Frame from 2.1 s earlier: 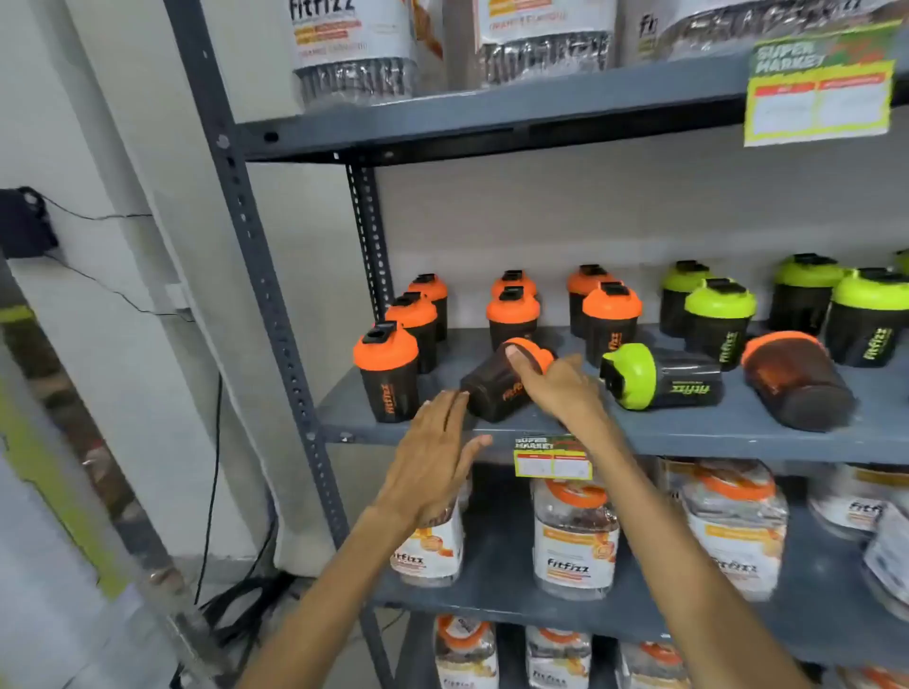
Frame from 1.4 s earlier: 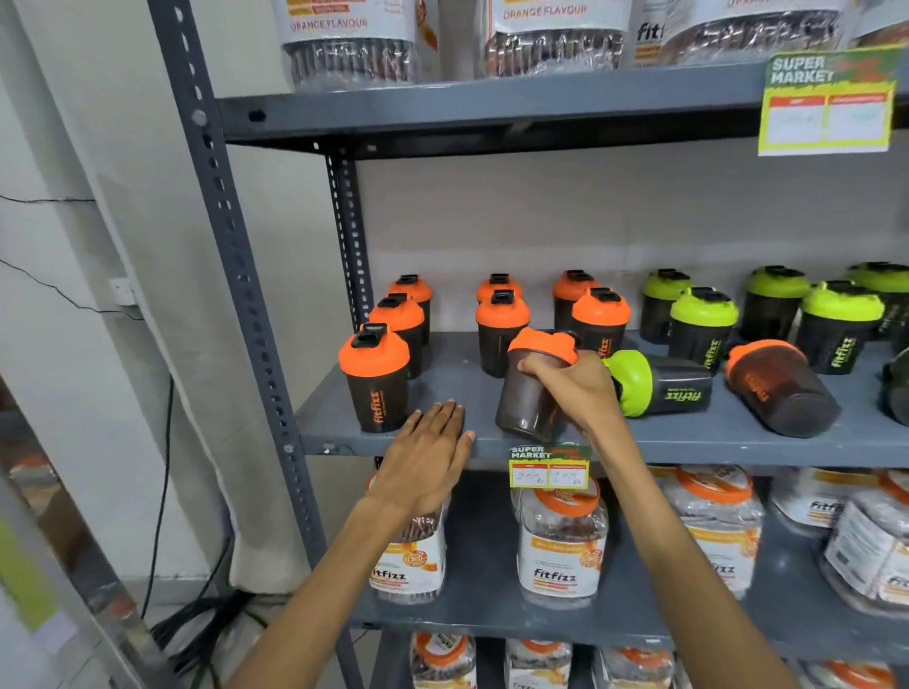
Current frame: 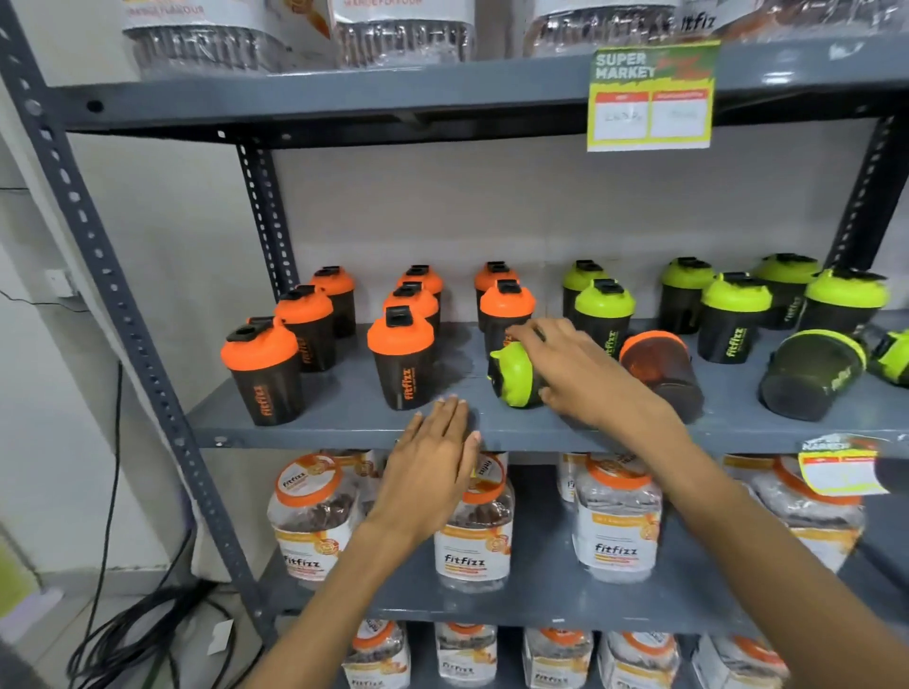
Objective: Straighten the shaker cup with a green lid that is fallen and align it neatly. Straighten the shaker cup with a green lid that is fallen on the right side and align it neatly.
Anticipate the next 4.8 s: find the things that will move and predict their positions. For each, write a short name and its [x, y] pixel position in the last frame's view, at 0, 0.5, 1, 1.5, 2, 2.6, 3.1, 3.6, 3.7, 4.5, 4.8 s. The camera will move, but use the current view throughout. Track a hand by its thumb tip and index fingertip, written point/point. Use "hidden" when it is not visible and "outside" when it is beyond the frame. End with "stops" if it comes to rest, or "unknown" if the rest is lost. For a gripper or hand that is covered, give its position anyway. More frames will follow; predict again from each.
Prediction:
black shaker cup with green lid: [531, 375] [521, 374] [599, 337] [598, 349] stops
black shaker cup with orange lid: [663, 372] [663, 372] [663, 372] [663, 372] [669, 378] [667, 391] [512, 354] stops
black shaker cup with green lid: [812, 374] [812, 374] [812, 374] [812, 374] [812, 374] [812, 374] [812, 374] [812, 374] [812, 374] [775, 374] [761, 367]
left hand: [476, 432]/[464, 396] [492, 416]/[476, 392] [503, 406]/[489, 382] [509, 407]/[494, 384] [508, 407]/[494, 386] [509, 409]/[499, 391] [488, 420]/[469, 393] [491, 429]/[474, 401] [502, 438]/[484, 408] [757, 389]/[724, 376] [731, 387]/[701, 391]
right hand: [554, 383]/[515, 328] [540, 387]/[508, 342] [587, 337]/[625, 287] [586, 352]/[627, 305] [636, 345]/[663, 363] [656, 429]/[672, 383] [505, 394]/[519, 353] [513, 401]/[538, 356] [540, 400]/[564, 363] [851, 334]/[879, 352] [808, 331]/[871, 351]

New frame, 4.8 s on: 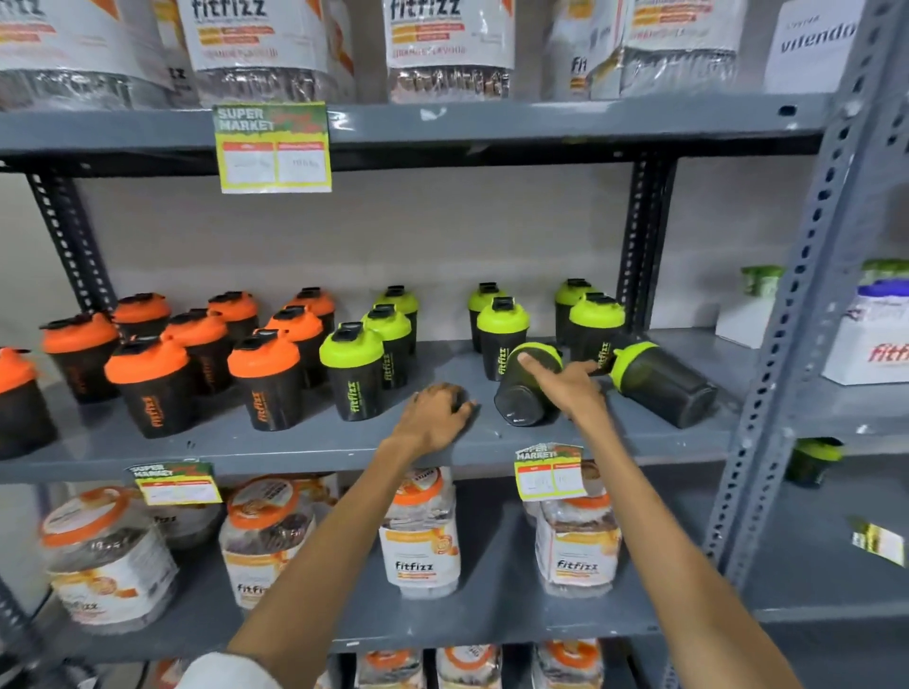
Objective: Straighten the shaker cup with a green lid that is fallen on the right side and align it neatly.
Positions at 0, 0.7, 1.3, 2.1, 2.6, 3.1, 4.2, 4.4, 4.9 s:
black shaker cup with green lid: [527, 384] [530, 367] [517, 372] stops
black shaker cup with green lid: [663, 384] [663, 384] [663, 384] [619, 367] [607, 367] [611, 365] [623, 364] stops
left hand: [471, 403]/[456, 408] [475, 403]/[461, 411] [473, 404]/[462, 400] [471, 404]/[461, 392] [473, 403]/[464, 390] [502, 387]/[464, 365] [555, 391]/[506, 375] stops
right hand: [519, 351]/[593, 367] [506, 378]/[557, 336] [548, 364]/[584, 338] [599, 378]/[636, 336] [598, 376]/[619, 341] [592, 397]/[658, 362] [638, 396]/[627, 370] [627, 392]/[641, 360] [605, 389]/[649, 370]

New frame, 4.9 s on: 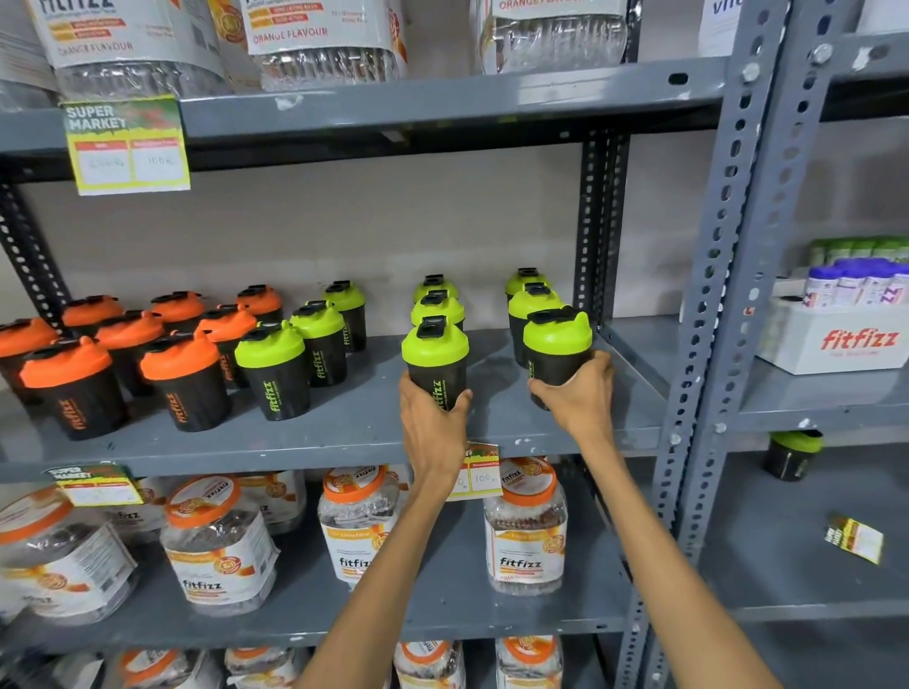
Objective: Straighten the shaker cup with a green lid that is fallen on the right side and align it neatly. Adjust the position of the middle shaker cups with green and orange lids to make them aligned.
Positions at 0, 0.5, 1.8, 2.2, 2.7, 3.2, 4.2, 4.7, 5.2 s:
left hand: [469, 389]/[419, 371] [469, 391]/[419, 371] [473, 401]/[418, 374] [470, 402]/[416, 375] [451, 429]/[376, 400] [191, 438]/[129, 417] [208, 414]/[169, 391] [202, 420]/[158, 396] [202, 421]/[156, 398]
right hand: [525, 384]/[577, 364] [552, 398]/[555, 365] [528, 395]/[566, 372] [531, 397]/[568, 376] [530, 422]/[590, 386] [265, 432]/[291, 394] [253, 405]/[297, 379] [256, 413]/[304, 382] [252, 415]/[303, 382]

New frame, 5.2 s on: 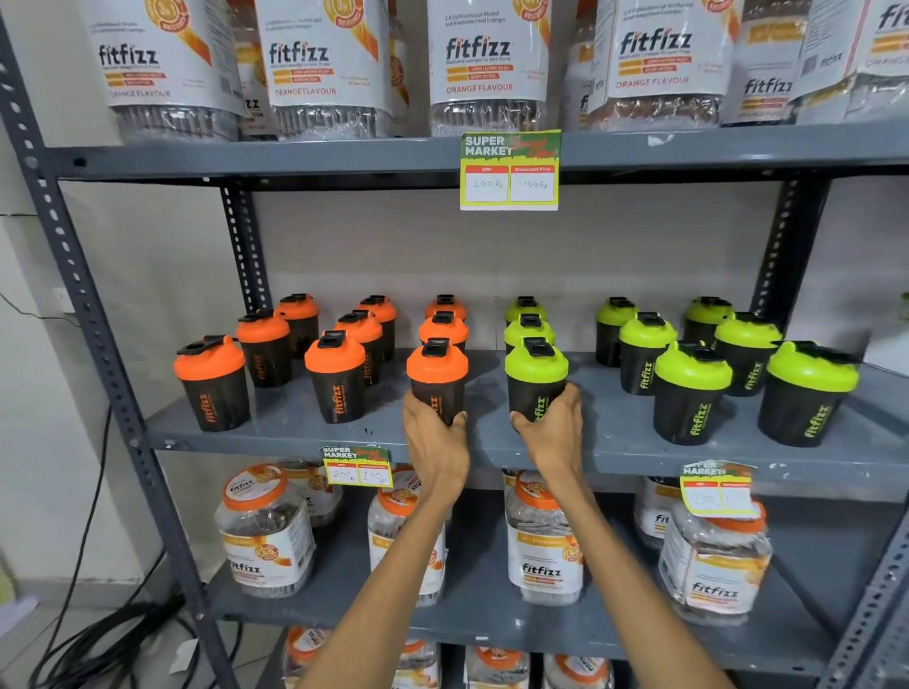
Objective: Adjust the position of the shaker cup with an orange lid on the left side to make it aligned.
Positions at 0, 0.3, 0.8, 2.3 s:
left hand: [464, 417]/[421, 391] [470, 415]/[411, 389] [275, 417]/[220, 397] [240, 416]/[199, 386]
right hand: [513, 415]/[557, 388] [511, 421]/[571, 389] [369, 456]/[387, 422] [303, 413]/[352, 385]

